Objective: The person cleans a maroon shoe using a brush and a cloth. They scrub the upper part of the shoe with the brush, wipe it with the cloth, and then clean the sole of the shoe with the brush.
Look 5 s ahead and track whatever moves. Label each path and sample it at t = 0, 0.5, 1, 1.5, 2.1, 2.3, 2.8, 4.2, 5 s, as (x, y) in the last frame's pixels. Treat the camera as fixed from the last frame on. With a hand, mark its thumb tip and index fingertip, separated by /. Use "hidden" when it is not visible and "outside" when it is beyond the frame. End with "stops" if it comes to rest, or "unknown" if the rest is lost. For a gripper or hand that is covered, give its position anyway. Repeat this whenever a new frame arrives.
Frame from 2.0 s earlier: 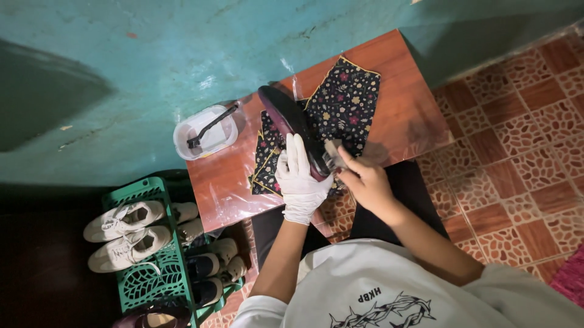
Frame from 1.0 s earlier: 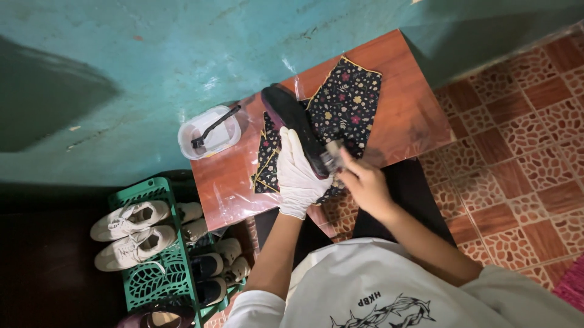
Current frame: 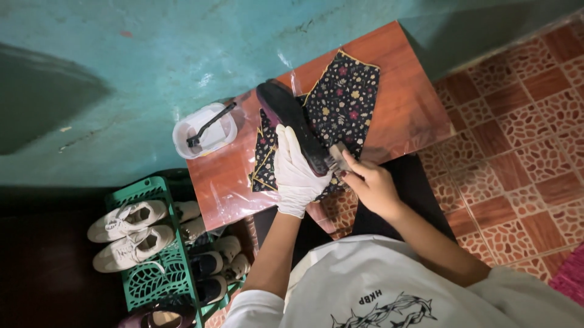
wooden scrub brush: (339, 159) (333, 154) (326, 153) (327, 153) (329, 147) (326, 148) (323, 149) (324, 140) (323, 140)
left hand: (328, 152)/(300, 132) (325, 154)/(299, 134) (323, 161)/(287, 133) (324, 159)/(285, 130) (324, 165)/(285, 132) (328, 167)/(286, 133) (326, 168)/(286, 131) (324, 163)/(288, 131) (327, 160)/(287, 131)
right hand: (345, 177)/(342, 154) (342, 174)/(340, 152) (334, 171)/(333, 150) (336, 172)/(335, 150) (338, 160)/(337, 142) (337, 164)/(335, 143) (335, 166)/(332, 145) (334, 151)/(332, 133) (332, 151)/(331, 131)

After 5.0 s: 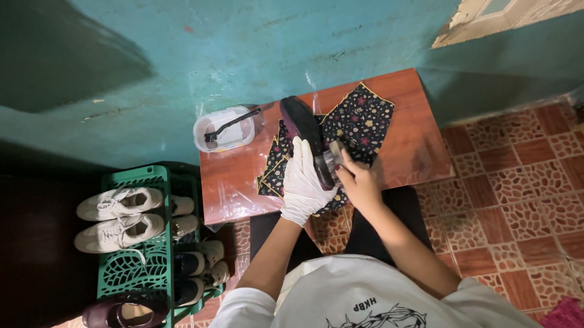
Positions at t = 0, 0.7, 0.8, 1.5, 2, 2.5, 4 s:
wooden scrub brush: (334, 158) (336, 171) (338, 171) (345, 178) (339, 181) (385, 165) (328, 165)
right hand: (340, 170)/(342, 151) (344, 189)/(343, 168) (347, 191)/(347, 170) (353, 195)/(352, 175) (347, 202)/(346, 180) (391, 169)/(398, 154) (335, 181)/(335, 160)

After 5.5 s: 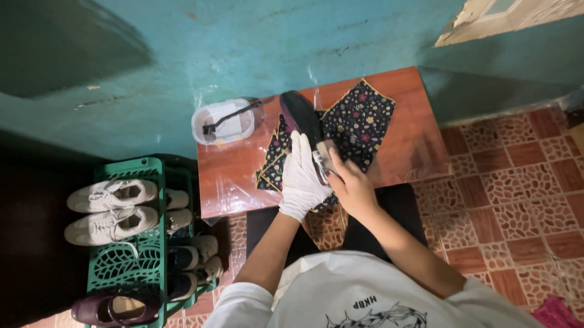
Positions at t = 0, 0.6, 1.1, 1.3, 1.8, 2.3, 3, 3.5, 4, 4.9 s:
maroon shoe with black sole: (308, 136) (309, 134) (309, 136) (307, 136) (308, 137) (309, 147) stops
wooden scrub brush: (326, 157) (326, 151) (324, 149) (320, 151) (333, 144) (337, 159) (327, 161) (328, 157) (326, 151) (313, 144)
left hand: (332, 173)/(303, 134) (332, 172)/(306, 138) (331, 170)/(303, 136) (332, 173)/(302, 137) (330, 169)/(293, 135) (336, 191)/(301, 151) (332, 189)/(306, 154) (333, 188)/(304, 153) stops
right hand: (330, 176)/(330, 150) (331, 164)/(332, 139) (330, 163)/(331, 140) (327, 167)/(326, 144) (338, 154)/(340, 135) (343, 170)/(346, 149) (337, 168)/(333, 150) (335, 165)/(331, 149) (334, 161)/(332, 141) (316, 158)/(316, 133)

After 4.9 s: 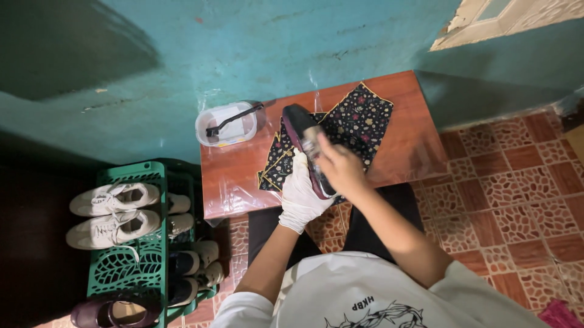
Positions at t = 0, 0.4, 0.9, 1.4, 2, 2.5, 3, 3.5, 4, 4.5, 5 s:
wooden scrub brush: (313, 145) (310, 137) (323, 136) (316, 140) (318, 137) (311, 140) (313, 129) (324, 134) (324, 134) (312, 132) (311, 138)
left hand: (334, 188)/(301, 153) (338, 182)/(300, 149) (335, 176)/(303, 150) (334, 185)/(303, 151) (329, 186)/(306, 152) (336, 186)/(299, 148) (334, 187)/(310, 153) (338, 185)/(306, 152) (333, 191)/(311, 158) (333, 188)/(318, 152) (335, 193)/(313, 157)
right hand: (316, 159)/(315, 135) (317, 155)/(313, 128) (326, 150)/(327, 127) (321, 155)/(321, 129) (321, 151)/(320, 131) (318, 154)/(316, 131) (316, 144)/(314, 125) (328, 143)/(325, 127) (327, 145)/(327, 130) (316, 146)/(311, 129) (318, 152)/(314, 132)

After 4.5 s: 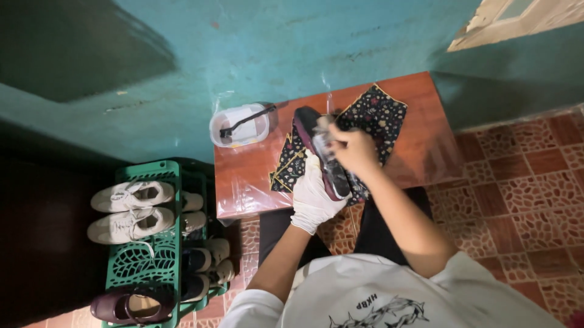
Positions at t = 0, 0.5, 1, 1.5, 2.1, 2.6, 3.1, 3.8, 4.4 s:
wooden scrub brush: (324, 135) (322, 141) (344, 142) (323, 137) (325, 137) (323, 137) (320, 137) (332, 128) (328, 127)
left hand: (344, 192)/(330, 155) (347, 197)/(324, 160) (343, 189)/(315, 156) (345, 197)/(323, 158) (340, 190)/(329, 158) (346, 190)/(313, 152) (346, 195)/(319, 154) (346, 206)/(306, 135) (344, 205)/(307, 133)
right hand: (328, 149)/(323, 132) (330, 155)/(326, 135) (347, 155)/(354, 129) (327, 151)/(325, 131) (332, 150)/(330, 132) (327, 153)/(326, 133) (324, 149)/(326, 129) (333, 136)/(336, 120) (328, 136)/(329, 121)

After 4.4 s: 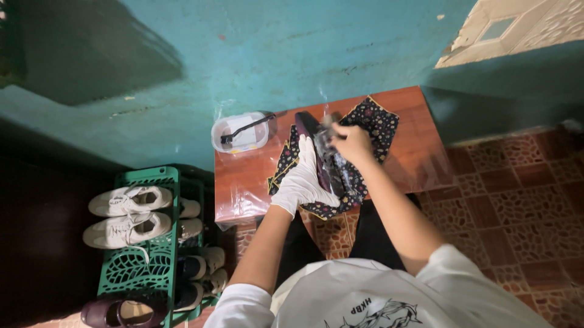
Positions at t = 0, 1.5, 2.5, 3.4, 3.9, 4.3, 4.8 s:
wooden scrub brush: (327, 133) (335, 141) (326, 146) (336, 155) (343, 169) (335, 169) (325, 145)
left hand: (341, 206)/(307, 138) (337, 207)/(306, 137) (337, 202)/(312, 143) (322, 183)/(311, 141) (319, 181)/(311, 139) (317, 180)/(311, 140) (330, 193)/(312, 143)
right hand: (327, 141)/(328, 127) (335, 149)/(338, 133) (328, 159)/(331, 142) (340, 166)/(343, 150) (347, 178)/(349, 163) (341, 185)/(343, 165) (328, 159)/(332, 141)

